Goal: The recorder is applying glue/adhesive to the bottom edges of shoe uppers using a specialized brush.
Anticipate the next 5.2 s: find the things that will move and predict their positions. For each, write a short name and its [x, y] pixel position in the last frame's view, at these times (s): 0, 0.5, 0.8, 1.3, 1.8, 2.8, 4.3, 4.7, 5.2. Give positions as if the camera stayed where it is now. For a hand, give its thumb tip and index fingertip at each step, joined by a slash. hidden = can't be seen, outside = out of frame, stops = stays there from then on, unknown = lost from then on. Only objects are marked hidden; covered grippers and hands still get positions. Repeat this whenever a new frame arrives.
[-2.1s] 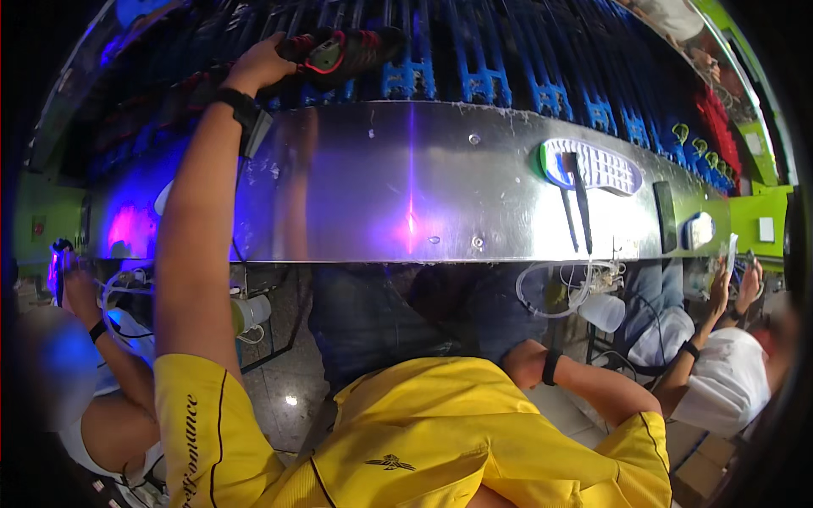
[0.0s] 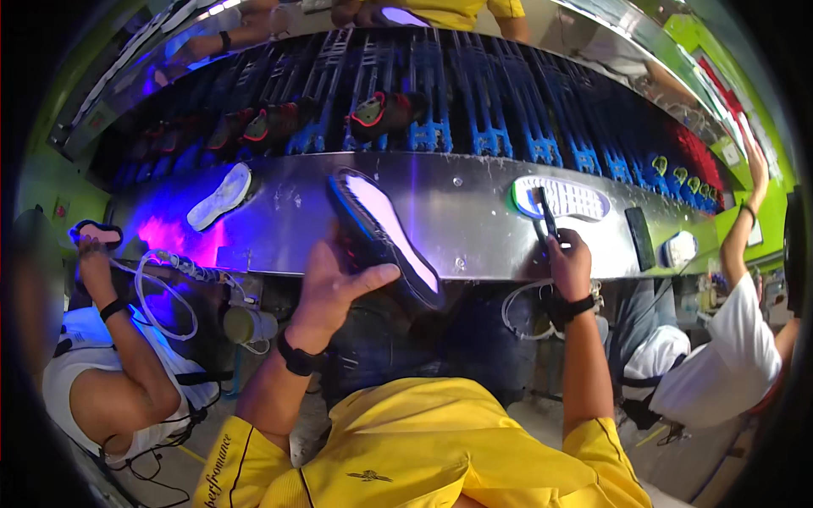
black glue brush: [547, 218] [523, 227] [460, 252] [420, 256] [424, 264] [415, 291] [464, 272] [445, 232] [424, 230]
black shoe upper with red trim: [385, 237] [359, 222] [370, 266] [366, 296] [367, 300] [369, 299] [406, 247] [386, 218] [375, 198]
left hand: [393, 271]/[374, 223] [385, 255]/[351, 200] [378, 283]/[364, 231] [378, 308]/[365, 283] [376, 316]/[365, 294] [379, 314]/[363, 290] [393, 259]/[393, 210] [388, 247]/[378, 193] [380, 232]/[380, 190]
right hand: [549, 238]/[554, 237] [527, 261]/[529, 243] [474, 273]/[473, 268] [432, 272]/[428, 279] [436, 278]/[435, 277] [432, 304]/[429, 302] [488, 288]/[488, 268] [459, 243]/[457, 226] [438, 243]/[434, 230]

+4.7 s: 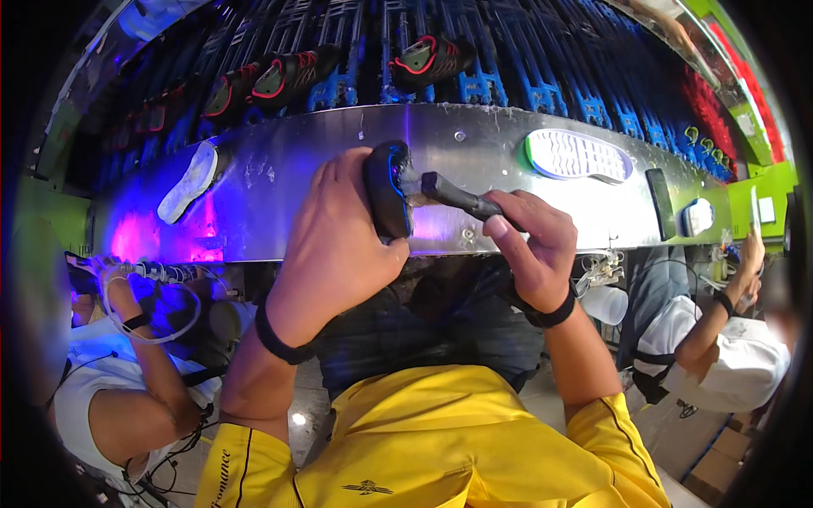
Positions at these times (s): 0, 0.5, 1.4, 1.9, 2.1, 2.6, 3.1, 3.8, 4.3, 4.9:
black glue brush: [460, 198] [434, 195] [456, 207] [470, 215] [470, 226] [474, 267] [500, 239] [507, 264] [529, 221] [528, 208]
black shoe upper with red trim: [387, 190] [371, 163] [382, 228] [394, 244] [399, 251] [384, 231] [399, 225] [400, 222] [421, 229] [410, 238]
left hand: [392, 227]/[375, 158] [380, 208]/[377, 153] [374, 252]/[334, 167] unknown
right hand: [485, 223]/[482, 199] [456, 219]/[449, 202] [487, 239]/[482, 227] [500, 246]/[502, 227] [499, 259]/[499, 241] [508, 290]/[505, 272] [535, 266]/[534, 248] [542, 284]/[539, 265] [579, 245]/[579, 214] [577, 223]/[575, 184]

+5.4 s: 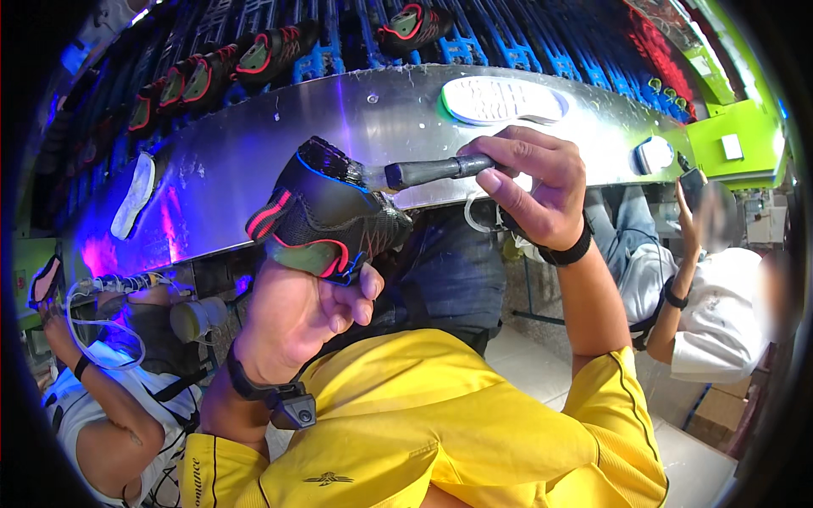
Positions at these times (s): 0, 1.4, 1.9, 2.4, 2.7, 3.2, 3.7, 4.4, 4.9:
black glue brush: [434, 170] [411, 127] [503, 125] [496, 134] [473, 132] [488, 158] [399, 192] [325, 210] [330, 260]
black shoe upper with red trim: [330, 210] [353, 202] [345, 42] [360, 31] stops
black shoe upper with red trim: [207, 75] [207, 75] [207, 75] [207, 75] [187, 64] [175, 151] [246, 212] [284, 277] [282, 278]
left hand: [307, 222]/[364, 243] [307, 206]/[350, 178] [352, 43]/[337, 12] [310, 11]/[300, 0] [243, 65]/[224, 61] [200, 142]/[192, 115] [287, 227]/[234, 180] [299, 283]/[260, 264] [296, 282]/[258, 263]
right hand: [477, 181]/[470, 149] [447, 144]/[452, 140] [513, 168]/[504, 156] [499, 176]/[486, 166] [476, 179]/[466, 172] [466, 203]/[455, 191] [418, 224]/[421, 206] [348, 224]/[351, 221] [354, 274]/[349, 272]

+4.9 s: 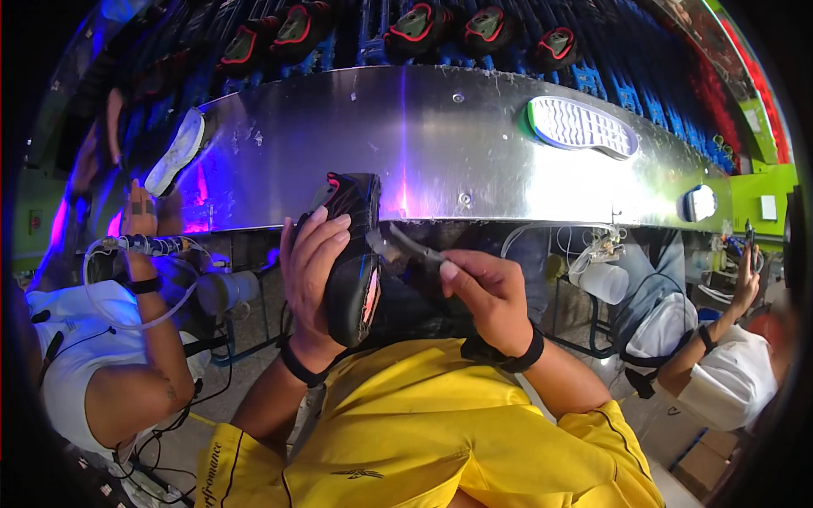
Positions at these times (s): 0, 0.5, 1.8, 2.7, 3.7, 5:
black glue brush: [414, 248] [428, 258] [427, 165] [427, 154] [475, 205] [525, 188]
black shoe upper with red trim: [352, 258] [361, 256] [352, 135] [358, 182] [407, 230] [427, 209]
left hand: [370, 265]/[341, 234] [380, 261]/[355, 217] [363, 181]/[353, 118] [358, 210]/[331, 129] [396, 260]/[375, 155] [371, 185]/[404, 189]
right hand: [441, 268]/[431, 265] [455, 283]/[446, 271] [455, 192]/[450, 168] [458, 188]/[439, 193] [511, 238]/[512, 215] [578, 211]/[582, 177]

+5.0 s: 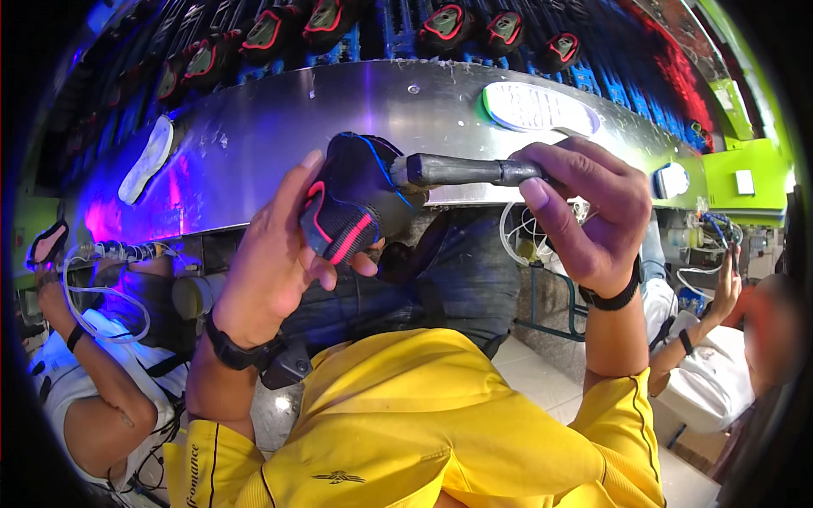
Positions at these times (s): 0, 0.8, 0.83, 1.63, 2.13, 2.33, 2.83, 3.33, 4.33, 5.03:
black glue brush: [464, 170] [466, 183] [464, 187] [497, 160] [526, 168] [537, 176] [535, 160] [512, 179] [390, 155] [332, 178]
black shoe upper with red trim: [360, 197] [365, 213] [364, 214] [432, 96] outside outside stops
black shoe upper with red trim: [266, 33] [266, 33] [266, 33] [266, 33] [266, 33] [266, 33] [277, 33] [351, 212] [264, 161] [274, 233]
left hand: [316, 179]/[352, 181] [344, 218]/[389, 252] [344, 219]/[389, 254] [362, 117]/[387, 93] [434, 15]/outside outside [277, 43]/[279, 7] [324, 239]/[340, 182] [289, 189]/[247, 123] [295, 244]/[260, 212]
right hand: [521, 190]/[524, 155] [500, 196]/[496, 170] [498, 198]/[494, 174] [518, 185]/[513, 179] [537, 197]/[527, 194] [545, 204]/[536, 199] [544, 196]/[533, 184] [522, 215]/[510, 205] [414, 184]/[416, 176] [357, 195]/[359, 194]

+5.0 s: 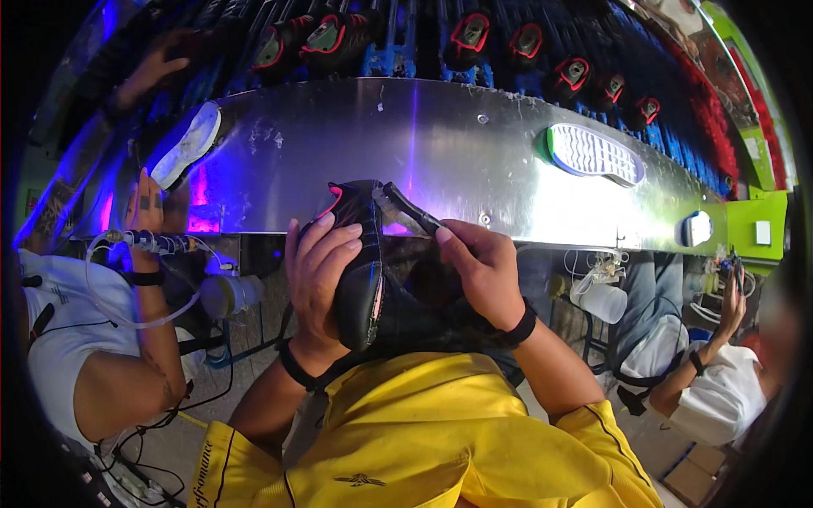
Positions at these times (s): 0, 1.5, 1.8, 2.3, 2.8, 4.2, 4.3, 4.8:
black glue brush: [412, 211] [487, 243] [477, 201] [423, 174] [436, 195] [484, 239] [495, 224] [510, 186]
black shoe upper with red trim: [357, 264] [421, 216] [405, 182] [359, 138] [333, 145] [380, 200] [389, 203] [400, 202]
left hand: [376, 277]/[352, 243] [398, 235]/[402, 162] [386, 212]/[392, 137] [366, 191]/[359, 128] [345, 185]/[314, 106] [349, 175]/[362, 156] [351, 170]/[371, 170] [364, 197]/[398, 201]
right hand: [439, 233]/[436, 229] [522, 281]/[524, 256] [521, 229]/[517, 199] [447, 199]/[442, 181] [459, 222]/[449, 210] [526, 267]/[525, 242] [539, 250]/[539, 224] [559, 208]/[563, 171]

